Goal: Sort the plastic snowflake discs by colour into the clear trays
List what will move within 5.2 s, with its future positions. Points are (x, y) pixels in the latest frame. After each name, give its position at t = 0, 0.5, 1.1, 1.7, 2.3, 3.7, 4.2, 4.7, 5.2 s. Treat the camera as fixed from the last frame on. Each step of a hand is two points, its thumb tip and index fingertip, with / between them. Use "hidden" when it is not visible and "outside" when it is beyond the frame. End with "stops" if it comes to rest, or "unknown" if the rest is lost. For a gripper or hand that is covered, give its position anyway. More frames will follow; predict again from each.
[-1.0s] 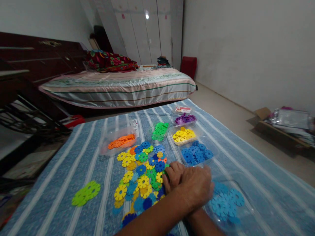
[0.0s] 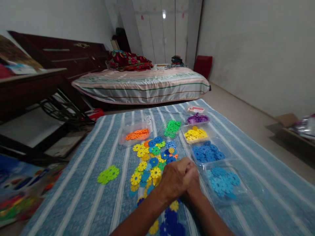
left hand: (191, 169)/(191, 171) (138, 175)/(139, 178) (136, 183)/(139, 181) (142, 187)/(142, 178) (138, 186)/(142, 175) (140, 183)/(146, 176) (146, 183)/(147, 176) stops

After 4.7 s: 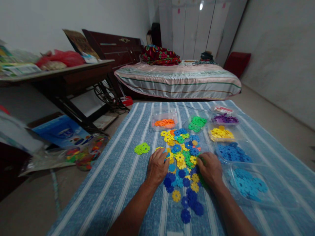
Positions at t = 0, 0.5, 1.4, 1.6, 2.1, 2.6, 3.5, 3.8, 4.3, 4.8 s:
left hand: (167, 159)/(169, 154) (167, 160)/(169, 154) (180, 154)/(182, 153) (192, 155)/(197, 152) (193, 149)/(194, 152) (211, 140)/(212, 141) (193, 153)/(194, 150) (193, 155)/(194, 152) (193, 155)/(194, 154) (188, 147)/(186, 149)

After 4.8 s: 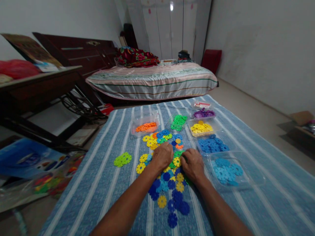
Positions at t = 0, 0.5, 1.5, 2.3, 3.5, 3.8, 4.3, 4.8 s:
blue snowflake disc: (173, 148) (195, 144) hidden hidden hidden hidden hidden hidden
left hand: (171, 149)/(170, 152) (186, 135)/(187, 139) (184, 144)/(183, 142) (178, 137)/(179, 139) (181, 145)/(179, 144) (183, 140)/(180, 141) (179, 135)/(179, 136) (179, 138)/(178, 137)

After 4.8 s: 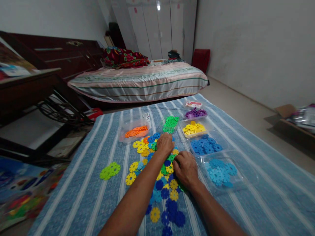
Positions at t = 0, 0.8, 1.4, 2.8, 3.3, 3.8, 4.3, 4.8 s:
blue snowflake disc: hidden hidden hidden (162, 150) (162, 151) (161, 152) (164, 152) (190, 152)
left hand: (172, 141)/(171, 140) (187, 137)/(189, 138) (167, 141)/(167, 141) (162, 151)/(163, 148) (163, 156)/(161, 149) (162, 157)/(159, 152) (165, 151)/(161, 152) (166, 146)/(165, 148)

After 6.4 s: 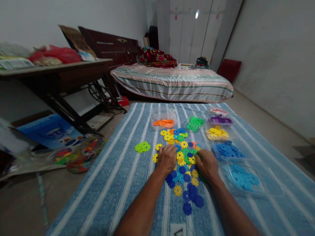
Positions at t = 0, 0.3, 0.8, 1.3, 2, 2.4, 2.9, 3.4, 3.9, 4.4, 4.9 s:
blue snowflake disc: (178, 148) (179, 150) (182, 151) (185, 153) hidden hidden hidden hidden hidden hidden hidden
left hand: (176, 155)/(179, 150) (176, 154)/(179, 154) (175, 151)/(178, 152) (181, 152)/(183, 152) (171, 146)/(173, 146) (165, 144)/(167, 144) stops
right hand: (198, 155)/(196, 156) (198, 155)/(196, 157) (197, 155)/(196, 156) (187, 155)/(186, 155) (209, 151)/(208, 153) (200, 165)/(200, 162) (196, 169)/(196, 170) (187, 179)/(187, 184) (200, 168)/(198, 173) (200, 167)/(198, 172) (193, 167)/(192, 170)

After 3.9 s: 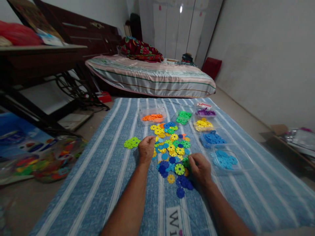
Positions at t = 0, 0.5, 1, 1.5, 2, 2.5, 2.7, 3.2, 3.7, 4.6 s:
left hand: (154, 139)/(155, 138) (154, 139)/(156, 139) (154, 139)/(156, 140) (154, 140)/(156, 140) (154, 140)/(156, 140) (155, 140)/(156, 140) (156, 141)/(157, 141) (157, 141)/(159, 142) (157, 141)/(159, 142) (169, 151)/(167, 147)
right hand: (190, 157)/(188, 162) (190, 157)/(188, 161) (183, 157)/(182, 161) (163, 132)/(164, 126) (168, 149)/(166, 146) (183, 144)/(181, 146) (181, 145)/(179, 145) (174, 148)/(175, 145) (175, 149)/(176, 147) (177, 148)/(176, 147)

